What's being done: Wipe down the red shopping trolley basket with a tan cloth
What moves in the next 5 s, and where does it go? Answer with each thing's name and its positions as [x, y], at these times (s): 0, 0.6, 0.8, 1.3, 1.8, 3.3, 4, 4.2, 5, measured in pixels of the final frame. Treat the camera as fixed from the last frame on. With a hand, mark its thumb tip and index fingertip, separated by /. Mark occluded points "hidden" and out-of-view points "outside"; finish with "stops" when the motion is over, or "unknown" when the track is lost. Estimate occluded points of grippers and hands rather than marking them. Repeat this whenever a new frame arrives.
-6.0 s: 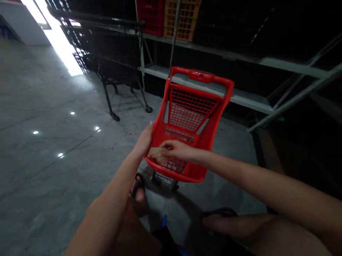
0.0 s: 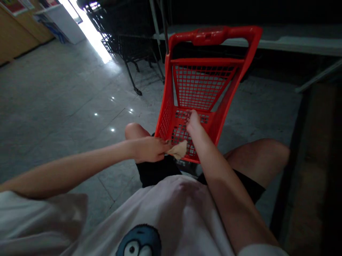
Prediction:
red shopping trolley: [198, 100] [196, 108] [199, 109] [209, 104] [218, 95] [178, 90] [182, 84] [183, 86] [207, 87]
tan cloth: hidden [167, 124] [176, 98] [186, 77] hidden [133, 84] [142, 65] [149, 64] [177, 81]
right hand: [188, 113]/[186, 111] [170, 115]/[165, 116] [174, 115]/[171, 113] [175, 125]/[178, 110] [206, 125]/[197, 120] [153, 87]/[153, 93] [183, 87]/[181, 95] [199, 86]/[195, 87] [233, 72]/[230, 76]

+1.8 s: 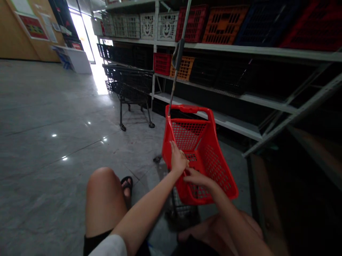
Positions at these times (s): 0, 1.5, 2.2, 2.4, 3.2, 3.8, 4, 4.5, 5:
red shopping trolley: [195, 153] [165, 144] [169, 139] [170, 141] [188, 146] [194, 153] [195, 153] [196, 153] [193, 152]
tan cloth: hidden [127, 130] [139, 116] [146, 117] [165, 137] [169, 167] [163, 147] [179, 169] [249, 172]
left hand: [185, 158]/[178, 140] [123, 133]/[126, 133] [136, 113]/[142, 111] [142, 114]/[146, 114] [162, 132]/[167, 134] [169, 153]/[177, 157] [165, 139]/[169, 143] [177, 156]/[190, 147] [215, 158]/[214, 149]
right hand: [185, 181]/[177, 173] [144, 135]/[142, 139] [169, 141]/[167, 147] [182, 146]/[179, 145] [205, 143]/[203, 144] [201, 160]/[199, 165] [197, 160]/[197, 169] [203, 147]/[198, 144] [247, 159]/[246, 154]

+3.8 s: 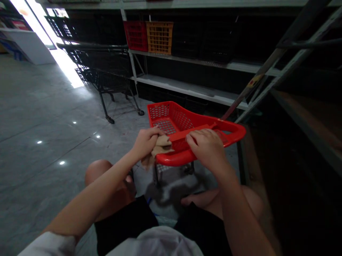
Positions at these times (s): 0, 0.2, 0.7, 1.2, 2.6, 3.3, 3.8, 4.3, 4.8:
red shopping trolley: [182, 132] [183, 131] [184, 132] [182, 131] [173, 124] [185, 123] [196, 123] [190, 119] [182, 125]
tan cloth: [158, 149] [151, 131] [167, 149] [232, 138] [185, 129] [211, 133] [228, 135] [208, 137] [191, 135]
left hand: [155, 136]/[165, 138] [152, 123]/[157, 126] [163, 137]/[175, 126] [199, 131]/[198, 123] [179, 132]/[179, 119] [176, 121]/[174, 117] [216, 125]/[213, 120] [178, 114]/[179, 116] [169, 131]/[158, 129]
right hand: [187, 136]/[186, 142] [183, 138]/[185, 146] [188, 123]/[184, 121] [230, 127]/[229, 121] [188, 127]/[179, 122] [209, 128]/[200, 122] [239, 125]/[230, 122] [213, 123]/[211, 121] [196, 124]/[194, 126]

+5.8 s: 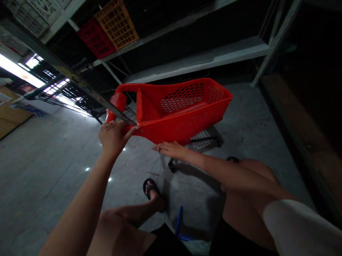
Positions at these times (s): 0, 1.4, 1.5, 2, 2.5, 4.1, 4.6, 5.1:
red shopping trolley: [168, 114] [168, 114] [168, 114] [163, 114] [152, 123] [158, 121] [155, 119] hidden
tan cloth: hidden [162, 142] [161, 142] [187, 118] [168, 139] [185, 141] [186, 134] [188, 125]
left hand: [134, 126]/[127, 129] [125, 133]/[130, 136] [126, 133]/[132, 135] [170, 114]/[162, 121] [158, 129]/[152, 134] [164, 127]/[156, 130] [152, 126]/[145, 128] unknown

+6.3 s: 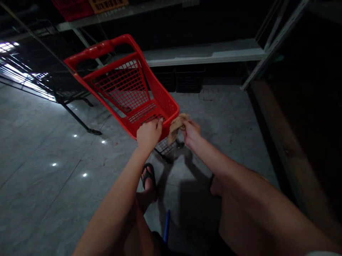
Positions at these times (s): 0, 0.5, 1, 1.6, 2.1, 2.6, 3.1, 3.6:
red shopping trolley: [131, 96] [140, 93] [148, 96] [153, 93] [165, 88] [176, 88] [181, 91] [185, 90]
tan cloth: [178, 127] [168, 139] [203, 111] [183, 125] [187, 115] [173, 134] [203, 105] [164, 140]
left hand: [162, 120]/[159, 127] [166, 119]/[162, 126] [177, 127]/[171, 133] [156, 130]/[152, 137] [168, 113]/[169, 116] [168, 117]/[168, 121] [164, 123]/[164, 129] [163, 114]/[161, 124]
right hand: [179, 121]/[183, 120] [165, 138]/[167, 134] [204, 109]/[209, 108] [182, 122]/[183, 117] [188, 111]/[190, 106] [168, 134]/[171, 130] [207, 98]/[210, 98] [163, 134]/[164, 133]

